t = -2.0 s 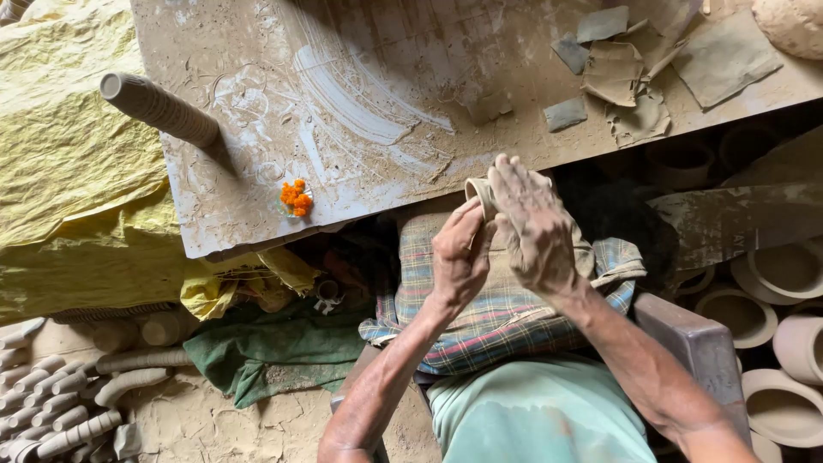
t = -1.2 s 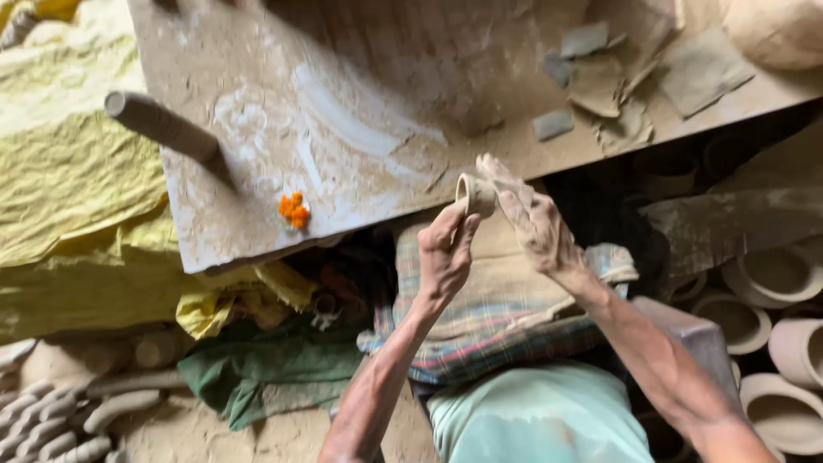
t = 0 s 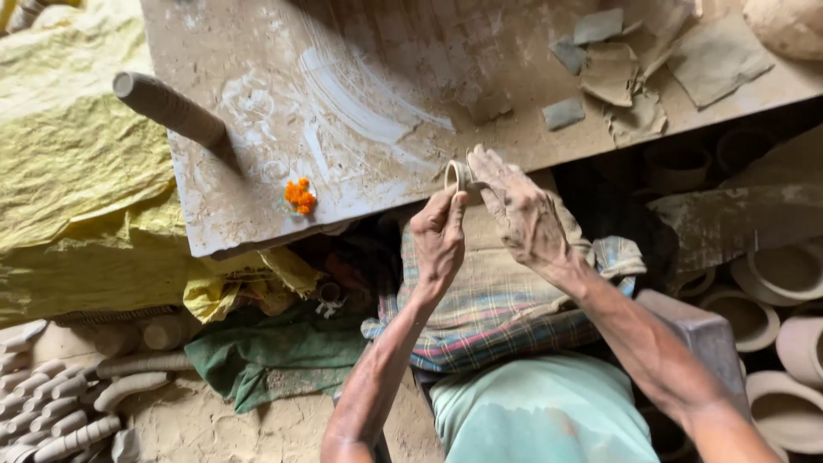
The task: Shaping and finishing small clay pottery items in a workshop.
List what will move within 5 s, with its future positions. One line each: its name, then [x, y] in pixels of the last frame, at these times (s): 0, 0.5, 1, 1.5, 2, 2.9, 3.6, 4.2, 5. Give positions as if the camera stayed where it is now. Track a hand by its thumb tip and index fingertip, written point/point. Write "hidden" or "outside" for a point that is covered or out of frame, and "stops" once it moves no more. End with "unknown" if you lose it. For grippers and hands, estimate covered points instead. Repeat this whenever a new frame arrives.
small ribbed clay cup: [460, 177] [459, 173] [449, 176] [454, 178] [472, 186] [452, 185] [464, 200] [452, 188] [455, 192]
pale dusty sanding pad: [509, 173] [505, 171] [501, 170] [508, 174] [502, 176] [497, 187] [499, 196] [490, 189] [514, 193]
right hand: [501, 201]/[495, 165] [486, 183]/[478, 158] [497, 182]/[495, 173] [480, 192]/[473, 155] [492, 178]/[473, 156] [471, 214]/[454, 192] [494, 200]/[473, 174] [481, 200]/[475, 173] [474, 230]/[470, 190]

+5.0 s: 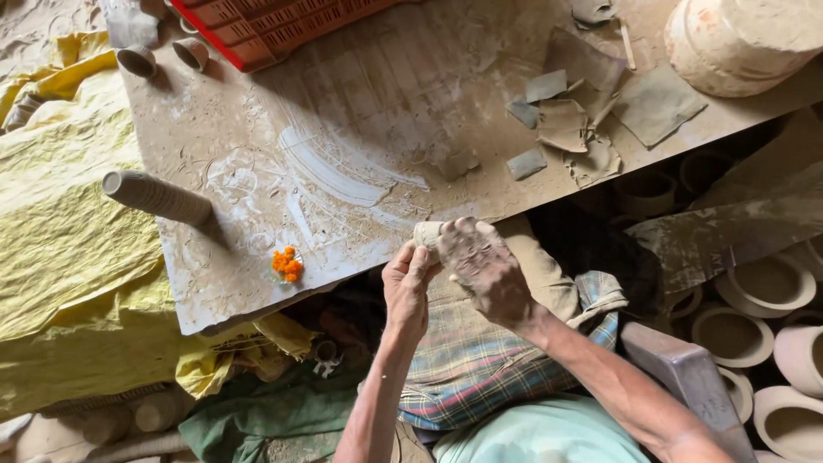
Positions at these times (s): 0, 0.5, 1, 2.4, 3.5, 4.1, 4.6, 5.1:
small ribbed clay cup: [431, 238] [426, 244] [430, 237] [438, 236] [425, 247] [466, 258] [468, 263] [450, 249]
pale dusty sanding pad: [484, 235] hidden hidden [473, 246] [474, 234] [474, 242] [466, 246] [483, 238]
left hand: [424, 247]/[438, 238] [434, 254]/[441, 244] [435, 255]/[438, 247] [450, 255]/[453, 246] [413, 252]/[427, 245] [475, 280]/[481, 266] [478, 289]/[483, 278] [433, 257]/[447, 242]
right hand: [451, 273]/[443, 236] [445, 259]/[430, 234] [447, 268]/[437, 228] [482, 236]/[452, 227] [490, 271]/[480, 249] [504, 236]/[463, 237] [499, 239]/[464, 235] [505, 235]/[476, 224]

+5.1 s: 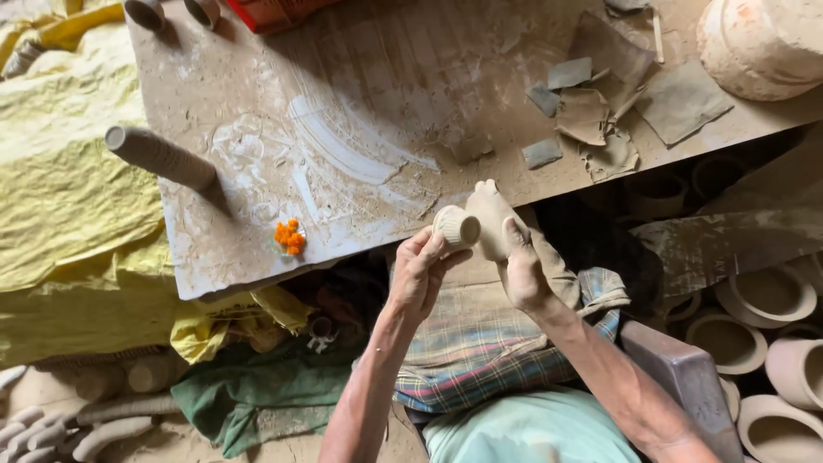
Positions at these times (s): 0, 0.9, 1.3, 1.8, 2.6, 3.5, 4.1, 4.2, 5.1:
small ribbed clay cup: [457, 228] [471, 241] [463, 243] [473, 248] [451, 227] [475, 237] [463, 225] [471, 230] [463, 240]
left hand: [439, 234]/[455, 220] [475, 260]/[484, 250] [447, 242]/[466, 230] [470, 265]/[488, 255] [436, 237]/[447, 221] [487, 263]/[489, 249] [467, 245]/[477, 238] [468, 251]/[479, 240] [439, 233]/[462, 229]
right hand: [514, 219]/[485, 205] [510, 217]/[464, 215] [519, 213]/[478, 200] [516, 220]/[473, 209] [516, 235]/[488, 224] [497, 203]/[470, 176] [517, 215]/[475, 198] [515, 216]/[471, 211] [542, 200]/[505, 178]

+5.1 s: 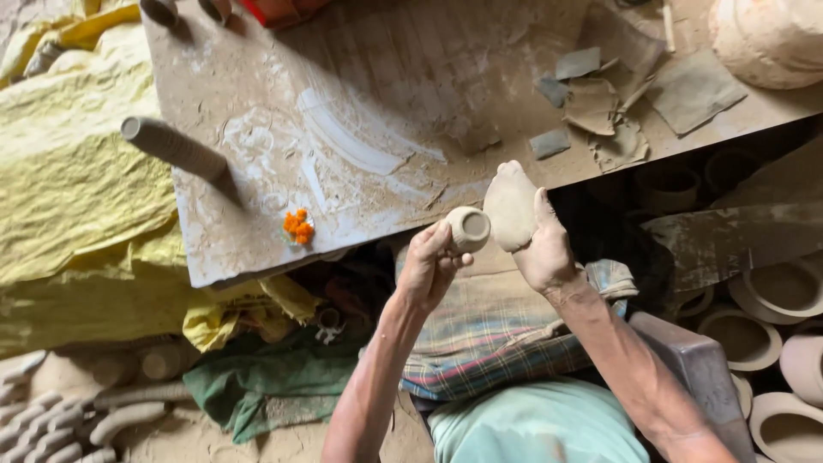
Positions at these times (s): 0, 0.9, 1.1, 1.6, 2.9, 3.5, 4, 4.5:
small ribbed clay cup: [468, 228] [467, 210] [506, 236] [457, 209] [353, 194] [239, 144] [266, 109] [261, 148]
pale dusty sanding pad: [511, 208] [495, 233] [507, 206] [561, 214] [578, 220] [572, 214] [580, 214] [588, 216]
left hand: [444, 221]/[467, 217] [473, 232]/[477, 223] [496, 254]/[502, 249] [439, 209]/[456, 205] [379, 196]/[369, 170] [256, 156]/[234, 144] [293, 123]/[277, 128] [543, 149]/[534, 136]
right hand: [547, 186]/[509, 166] [526, 207]/[481, 198] [543, 195]/[503, 188] [585, 198]/[558, 194] [609, 196]/[567, 184] [599, 186]/[566, 182] [619, 191]/[576, 183] [628, 197]/[588, 186]

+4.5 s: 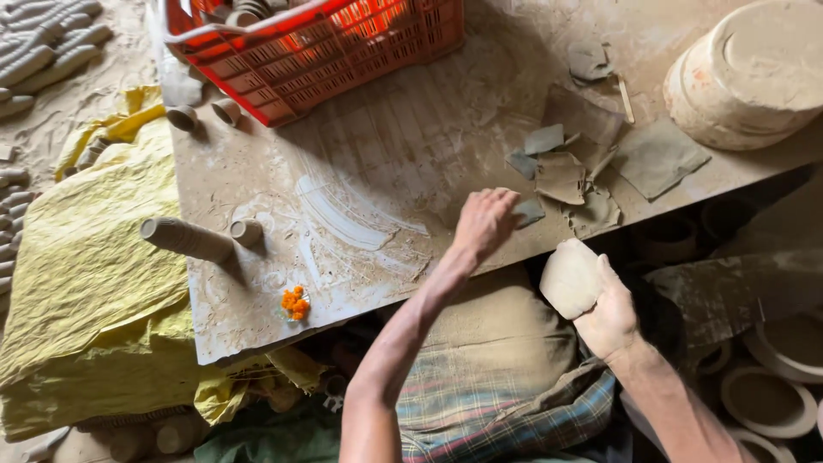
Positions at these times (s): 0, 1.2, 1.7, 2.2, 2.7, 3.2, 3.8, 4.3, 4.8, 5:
pale dusty sanding pad: [571, 278] [564, 284] [559, 281] [558, 280] [608, 256] [621, 239] [577, 216] [561, 201] [542, 253] [543, 263]
torn tan sandpaper piece: [559, 177] [568, 171] [577, 157] [572, 162] [509, 178] stops
gray sandpaper piece: [544, 139] [544, 139] [549, 137] [528, 140] [535, 124] stops
left hand: [524, 213]/[516, 201] [550, 189]/[558, 179] [564, 149]/[565, 153] [520, 153]/[521, 155] [626, 240]/[619, 189] [614, 252]/[608, 223] [519, 262]/[517, 231] [523, 279]/[524, 253] [519, 249]/[515, 225] [528, 257]/[533, 239]
right hand: [605, 260]/[569, 248] [593, 263]/[563, 257] [591, 264]/[560, 263] [590, 260]/[556, 254] [642, 233]/[608, 240] [657, 230]/[620, 217] [600, 197]/[600, 189] [568, 189]/[580, 170] [553, 239]/[551, 213] [559, 251]/[547, 230]

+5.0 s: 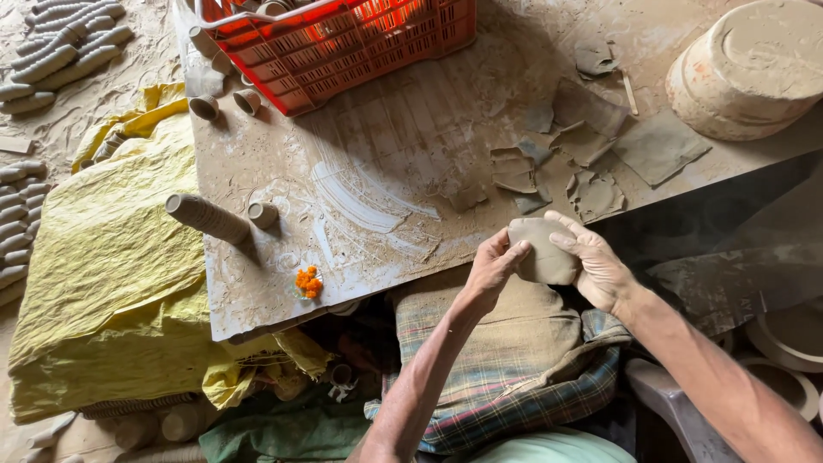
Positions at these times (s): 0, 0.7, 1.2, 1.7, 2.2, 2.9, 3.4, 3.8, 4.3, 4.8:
pale dusty sanding pad: [543, 250] [554, 264] [561, 271] [554, 249] [489, 190] [478, 231] [481, 233] [506, 268] [548, 308] [544, 303]
small ribbed clay cup: hidden hidden hidden hidden hidden hidden [332, 0] [459, 217] [459, 229] [459, 229]
left hand: [528, 244]/[533, 229] [543, 255]/[533, 218] [468, 247]/[456, 215] [423, 239]/[419, 236] [380, 121]/[378, 103] [255, 26]/[249, 23] [343, 9]/outside [461, 222]/[458, 212] [376, 243]/[355, 217] [294, 293]/[284, 288]
right hand: [558, 235]/[546, 218] [572, 245]/[543, 249] [571, 259]/[549, 251] [552, 253]/[548, 240] [503, 201]/[471, 184] [473, 252]/[453, 218] [477, 249]/[458, 226] [510, 288]/[481, 269] [547, 321]/[530, 291] [540, 320]/[524, 288]

